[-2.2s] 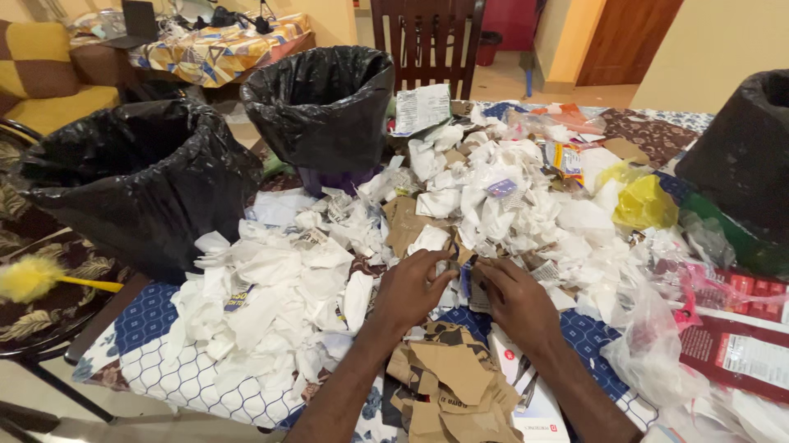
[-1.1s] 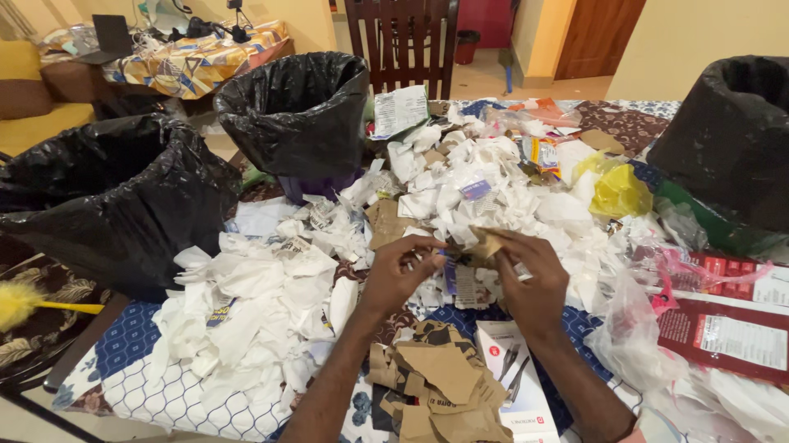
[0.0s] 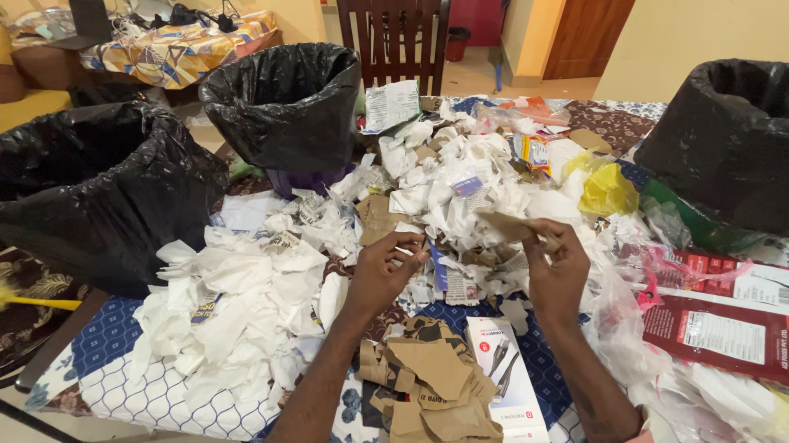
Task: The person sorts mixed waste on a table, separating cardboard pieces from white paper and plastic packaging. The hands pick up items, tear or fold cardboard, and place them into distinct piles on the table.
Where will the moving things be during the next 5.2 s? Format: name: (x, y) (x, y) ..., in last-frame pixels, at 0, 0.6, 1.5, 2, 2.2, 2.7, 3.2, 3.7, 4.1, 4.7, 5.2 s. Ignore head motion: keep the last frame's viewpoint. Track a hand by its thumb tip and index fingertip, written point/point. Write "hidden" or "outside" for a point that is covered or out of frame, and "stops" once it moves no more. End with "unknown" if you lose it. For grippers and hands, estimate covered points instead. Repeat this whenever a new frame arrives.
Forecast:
small torn brown cardboard piece: (509, 226) (489, 233) (375, 316) (376, 320) (372, 320) (372, 320) (372, 320) hidden hidden hidden hidden
pile of brown cardboard scraps: (430, 379) (430, 379) (430, 379) (434, 383) (434, 379) (435, 372) (432, 359) (441, 359) (438, 356) stops
crumpled white paper piece: (408, 229) (408, 229) (408, 229) (408, 229) (408, 229) (408, 229) (408, 229) (408, 229) (408, 229) (408, 229) (403, 251)
left hand: (424, 258)/(421, 240) (428, 261)/(424, 240) (358, 331)/(369, 302) outside/(430, 356) (435, 442)/(442, 363) (426, 422)/(448, 354) (436, 414)/(440, 344) (429, 362)/(410, 320) (433, 365)/(412, 323) (393, 283)/(386, 255) (391, 271)/(397, 267)
right hand: (524, 235)/(531, 223) (507, 239)/(509, 233) (487, 256)/(489, 235) (492, 251)/(492, 232) (493, 251)/(492, 233) (490, 254)/(487, 236) (487, 256)/(486, 238) (456, 309)/(449, 277) (457, 264)/(455, 259) (483, 251)/(483, 230) (408, 274)/(405, 226)

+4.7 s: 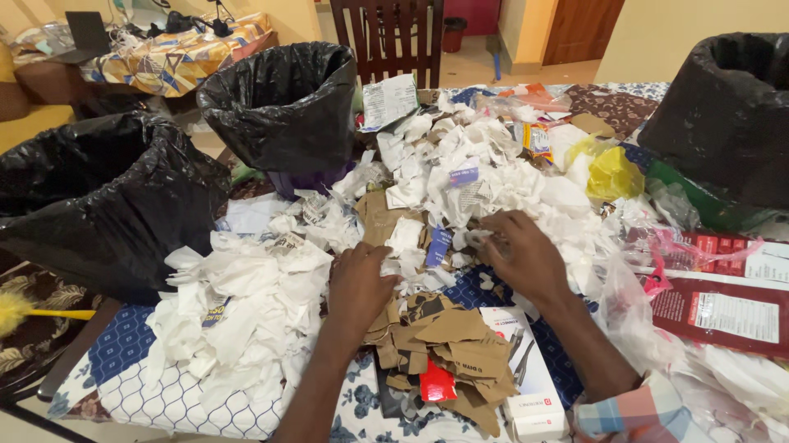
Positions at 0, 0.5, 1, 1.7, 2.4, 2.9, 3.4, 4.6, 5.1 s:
crumpled white paper piece: (404, 236) (405, 247) (403, 251) (400, 261) (425, 247) (467, 260) (460, 254) (232, 270) hidden
left hand: (396, 280)/(387, 253) (393, 268)/(399, 264) (388, 263)/(383, 248) (390, 273)/(391, 237) (391, 249)/(397, 235) (446, 255)/(449, 235) (470, 256)/(458, 227) (256, 294)/(248, 299) (376, 280)/(375, 266)
right hand: (485, 244)/(483, 222) (410, 270)/(404, 223) (428, 241)/(421, 236) (418, 275)/(401, 237) (451, 254)/(449, 234) (468, 258)/(468, 242) (465, 262)/(461, 241) (474, 254)/(468, 219) (476, 255)/(467, 225)

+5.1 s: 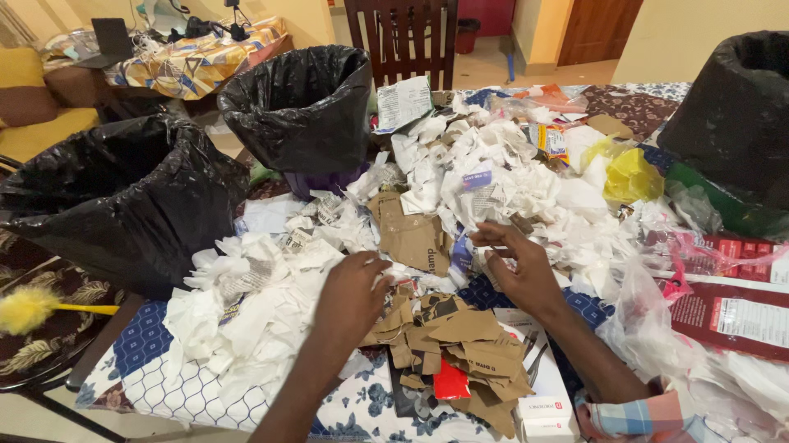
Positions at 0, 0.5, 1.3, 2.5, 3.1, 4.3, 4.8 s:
small bunch of white paper scraps: hidden hidden (445, 280) (444, 278) (444, 272) (290, 221) hidden
left hand: (389, 279)/(388, 265) (386, 267)/(385, 266) (351, 303)/(359, 285) (433, 289)/(435, 270) (450, 289)/(429, 272) (300, 220)/(298, 213) (363, 296)/(358, 271)
right hand: (490, 255)/(480, 224) (480, 266)/(464, 253) (475, 274)/(459, 261) (463, 285)/(453, 268) (467, 279)/(455, 253) (471, 267)/(475, 265) (472, 265)/(474, 259)

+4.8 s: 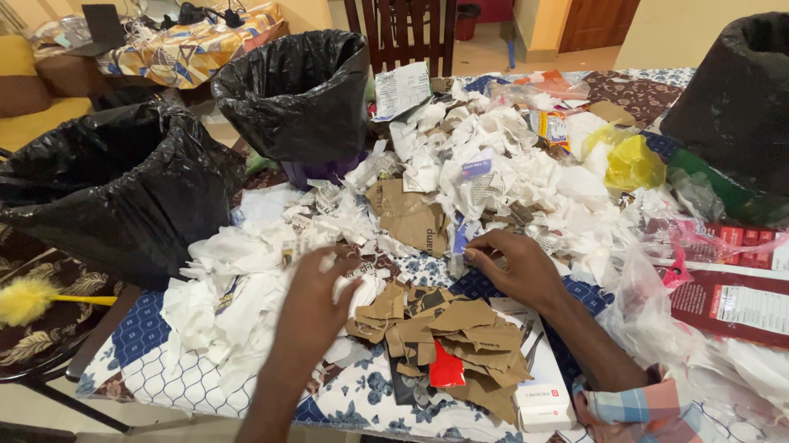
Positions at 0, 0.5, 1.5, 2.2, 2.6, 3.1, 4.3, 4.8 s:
pile of brown cardboard scraps: (449, 338) (457, 343) (453, 341) (461, 340) (465, 341) stops
large brown cardboard piece with black lettering: (409, 217) (409, 217) (409, 217) (409, 217) (409, 217) (408, 217) (416, 186) (381, 159)
left hand: (360, 286)/(355, 262) (413, 330)/(404, 312) (319, 288)/(329, 274) (363, 349)/(387, 321) (394, 324)/(400, 301) (438, 260)/(424, 217) (383, 181)/(382, 157) (367, 168)/(371, 151)
right hand: (470, 255)/(471, 249) (469, 260)/(469, 254) (471, 260)/(471, 254) (472, 260)/(470, 254) (474, 256)/(474, 250) (482, 250)/(479, 233) (488, 243)/(488, 224) (490, 242)/(489, 226)

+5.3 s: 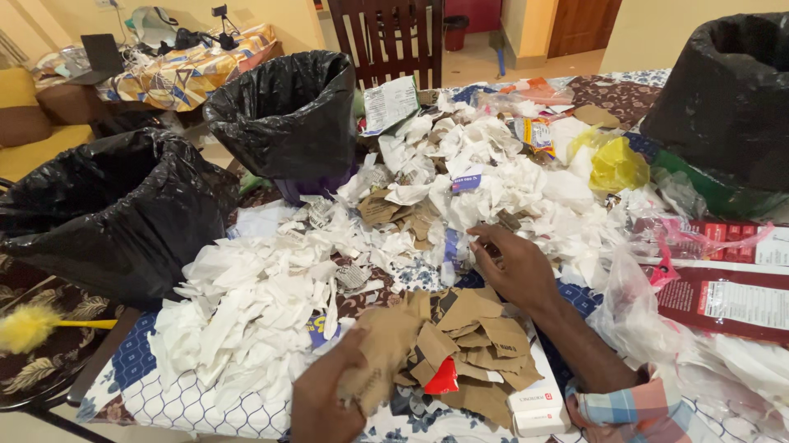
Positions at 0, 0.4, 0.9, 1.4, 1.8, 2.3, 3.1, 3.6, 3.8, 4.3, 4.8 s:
large brown cardboard piece with black lettering: (381, 351) (389, 361) (395, 352) (379, 370) stops
clear crinkled plastic wrapper: hidden hidden hidden (420, 215) (420, 215) (404, 219) (456, 202) (477, 257) (471, 293) (503, 295) (714, 247)
purple and white printed scrap: (466, 183) (466, 183) (466, 183) (466, 183) (466, 183) (430, 198) stops
left hand: (379, 372)/(364, 346) (384, 400)/(381, 347) (399, 377)/(383, 315) (388, 258)/(380, 238) (391, 264)/(386, 247) (392, 266)/(390, 250) (393, 263)/(384, 242) (445, 294)/(449, 273) (449, 294)/(461, 272) (500, 316)/(511, 308) (395, 264)/(396, 250)
right hand: (474, 248)/(472, 232) (487, 233)/(488, 216) (458, 238)/(455, 212) (437, 252)/(441, 222) (457, 232)/(447, 215) (408, 227)/(412, 216) (461, 201)/(467, 189) (492, 257)/(498, 239) (487, 285)/(488, 273) (515, 313)/(513, 289) (719, 271)/(713, 241)

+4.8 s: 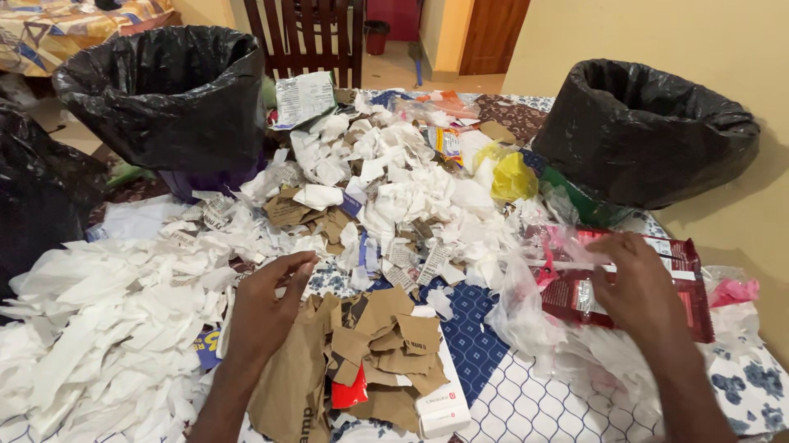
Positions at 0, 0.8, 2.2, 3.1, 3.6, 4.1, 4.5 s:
clear crinkled plastic wrapper: (594, 252) (550, 260) stops
small white paper scrap: hidden hidden (416, 194) (434, 209) (389, 236) (372, 250) (312, 271)
left hand: (310, 268)/(312, 253) (307, 283)/(305, 274) (309, 287)/(309, 282) (309, 272)/(310, 266) (379, 249)/(375, 221) (364, 254)/(368, 238) (297, 279)/(299, 261)
right hand: (596, 273)/(592, 247) (439, 254)/(456, 220) (416, 199)/(424, 193) (444, 210)/(442, 200) (401, 239)/(403, 233) (390, 256)/(386, 245) (411, 242)/(397, 234)

